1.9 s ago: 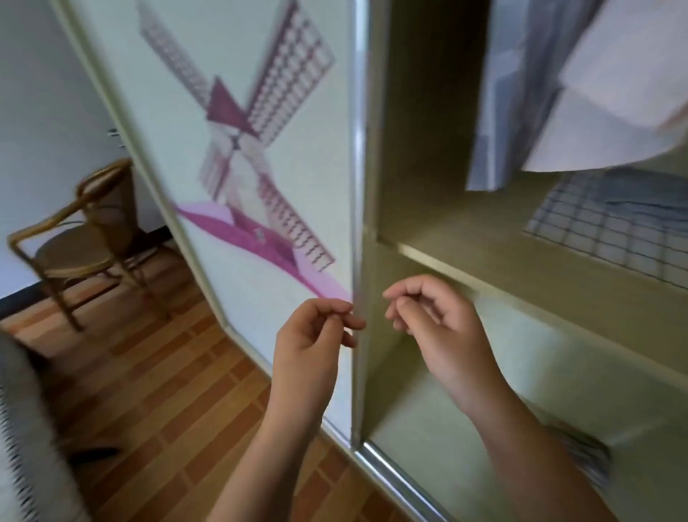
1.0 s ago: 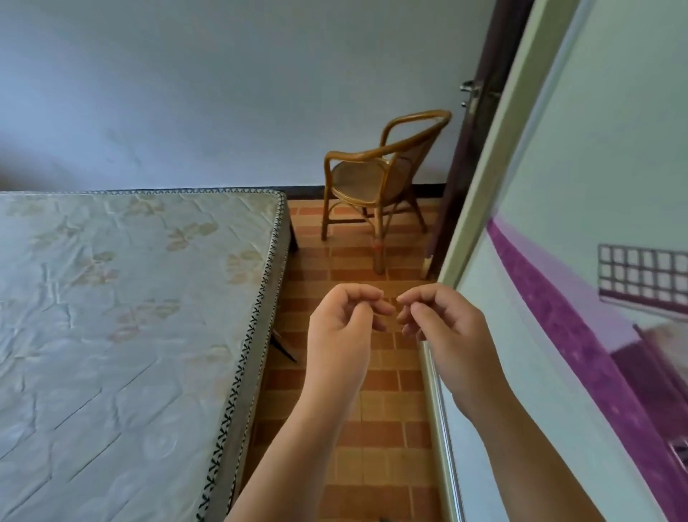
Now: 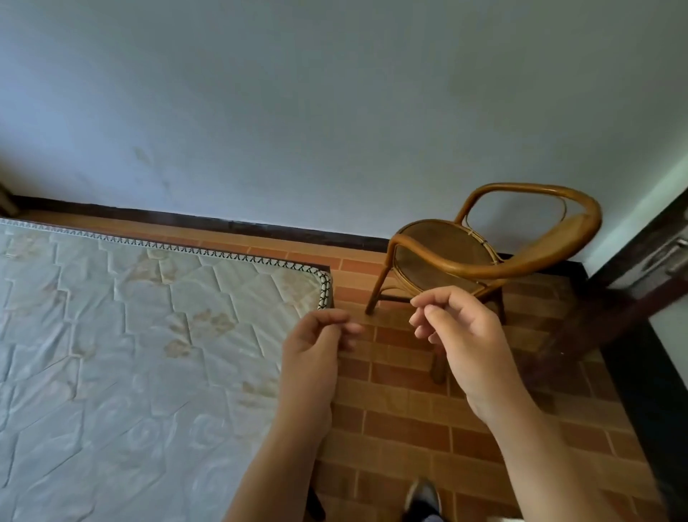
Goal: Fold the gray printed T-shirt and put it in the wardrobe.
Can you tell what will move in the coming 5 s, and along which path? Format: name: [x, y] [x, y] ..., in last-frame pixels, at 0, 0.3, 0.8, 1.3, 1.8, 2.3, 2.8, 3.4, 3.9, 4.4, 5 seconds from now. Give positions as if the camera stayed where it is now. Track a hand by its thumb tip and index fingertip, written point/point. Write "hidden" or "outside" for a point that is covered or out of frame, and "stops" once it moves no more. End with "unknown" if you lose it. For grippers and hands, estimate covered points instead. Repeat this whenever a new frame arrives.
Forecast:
left hand: [334, 327]/[351, 315] [351, 200]/[365, 188] [323, 129]/[333, 116] [287, 77]/[294, 65] [242, 87]/[246, 76] [223, 60]/[226, 51] [200, 66]/[203, 57] [73, 73]/[74, 63] [14, 78]/[15, 70] outside outside
right hand: [424, 302]/[409, 305] [419, 174]/[411, 173] [367, 113]/[362, 109] [320, 66]/[313, 63] [268, 70]/[264, 65] [233, 46]/[232, 42] [211, 50]/[210, 45] [90, 55]/[85, 50] [21, 57]/[14, 54] outside outside

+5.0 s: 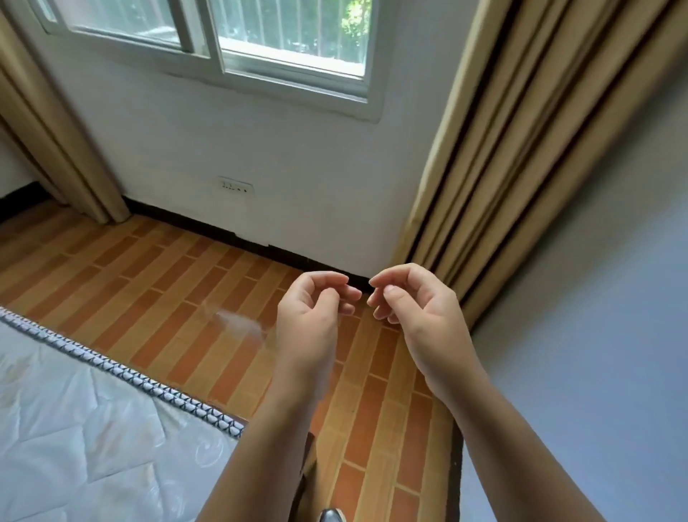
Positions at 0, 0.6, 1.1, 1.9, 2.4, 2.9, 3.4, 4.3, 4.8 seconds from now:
left hand: [331, 287]/[350, 280] [260, 149]/[269, 138] [131, 161]/[137, 147] outside outside outside outside outside outside
right hand: [383, 288]/[365, 287] [284, 137]/[277, 134] [173, 133]/[163, 130] outside outside outside outside outside outside

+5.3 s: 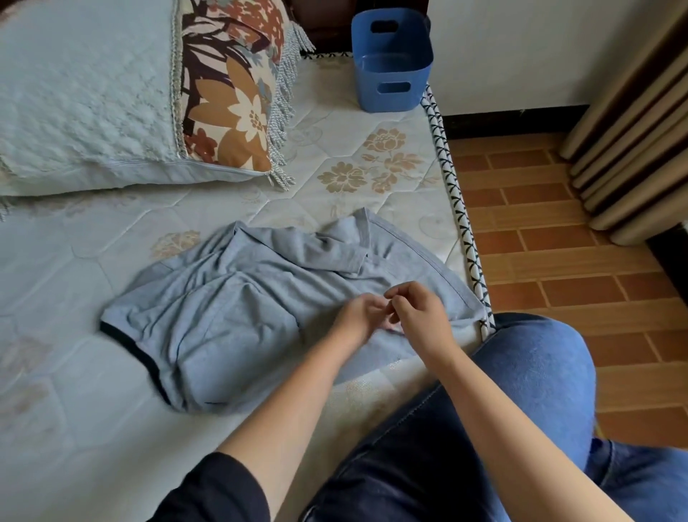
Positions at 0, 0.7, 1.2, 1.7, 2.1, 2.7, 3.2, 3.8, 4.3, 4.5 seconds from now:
gray T-shirt with black cat print: [282, 310] [294, 301] [323, 293] [390, 295] [591, 142] hidden hidden hidden hidden hidden
left hand: [383, 309]/[388, 309] [186, 372]/[145, 374] [290, 297]/[286, 306] [477, 189]/[523, 178] outside unknown
right hand: [398, 299]/[385, 296] [277, 327]/[260, 332] [292, 312]/[289, 305] [468, 179]/[476, 175] outside unknown

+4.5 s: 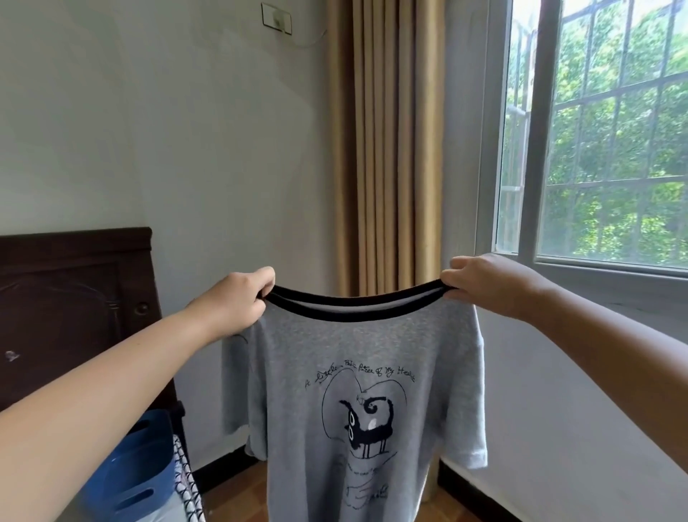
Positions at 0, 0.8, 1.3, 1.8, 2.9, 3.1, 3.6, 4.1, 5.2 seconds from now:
gray T-shirt with black cat print: [357, 409] [357, 426] [362, 408] [337, 381] hidden hidden outside outside outside
left hand: [249, 298]/[259, 294] [253, 316]/[253, 327] [268, 298]/[266, 284] [279, 279]/[277, 276] unknown
right hand: [446, 294]/[455, 285] [455, 299]/[460, 305] [462, 281]/[451, 267] [440, 262]/[419, 253] [100, 222]/[68, 237] outside outside outside outside

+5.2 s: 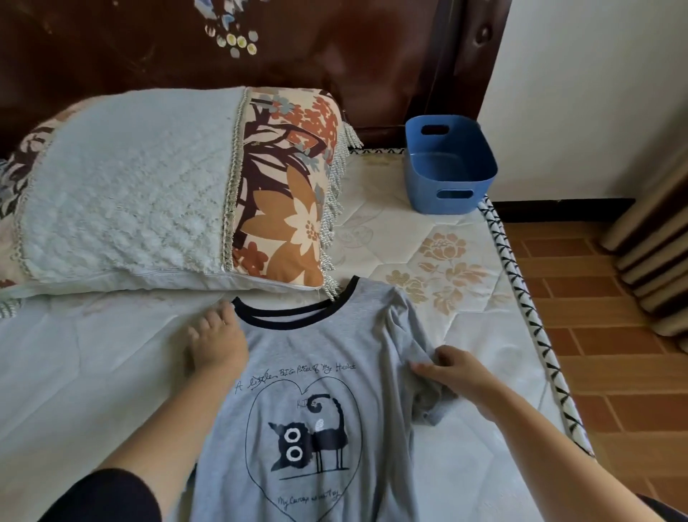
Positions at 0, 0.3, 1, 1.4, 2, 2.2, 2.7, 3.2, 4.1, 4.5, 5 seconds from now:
gray T-shirt with black cat print: [312, 414] [316, 415] [312, 419] [313, 418] [315, 417] [318, 421] [319, 440] [322, 471] [322, 431] [298, 423] [300, 419]
left hand: [233, 327]/[218, 302] [368, 367]/[358, 328] [386, 391]/[369, 362] [386, 390]/[370, 356] [387, 392]/[371, 359] [387, 393]/[370, 360] [395, 400]/[372, 350] [245, 454]/[252, 435] [112, 495]/[114, 454] [112, 496]/[114, 453] [111, 498]/[103, 452]
right hand: [409, 366]/[428, 372] [459, 352]/[457, 354] [500, 347]/[498, 347] [499, 340]/[480, 326] [508, 339]/[509, 343] [459, 358]/[463, 373] [481, 376]/[481, 378] [341, 423]/[335, 409] [166, 431]/[156, 421] [130, 374]/[131, 375] [87, 399]/[88, 401]

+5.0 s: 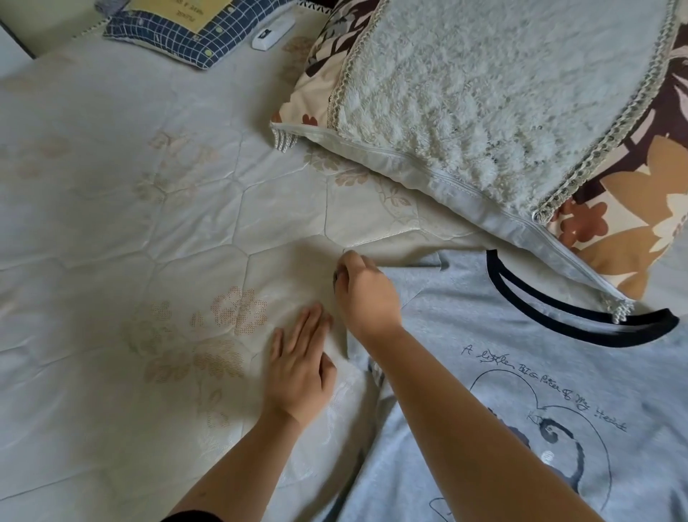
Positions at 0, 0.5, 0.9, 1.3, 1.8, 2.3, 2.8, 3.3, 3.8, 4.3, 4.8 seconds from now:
gray T-shirt with black cat print: [527, 425] [528, 428] [528, 428] [529, 428] [527, 430] [526, 434] [526, 433] [491, 452] [491, 452] [478, 458] [477, 461]
left hand: [321, 355]/[324, 314] [323, 354]/[326, 316] [322, 354]/[325, 316] [322, 353]/[325, 317] [322, 354]/[325, 316] [322, 353]/[324, 317] [323, 353]/[325, 317] [325, 357]/[323, 323] [344, 518]/[329, 477] outside outside
right hand: [344, 267]/[339, 268] [362, 319]/[361, 305] [349, 311]/[360, 302] [355, 303]/[362, 305] [363, 329]/[367, 322] [346, 336]/[361, 332] [347, 306]/[352, 312] [484, 418]/[466, 405] outside outside outside

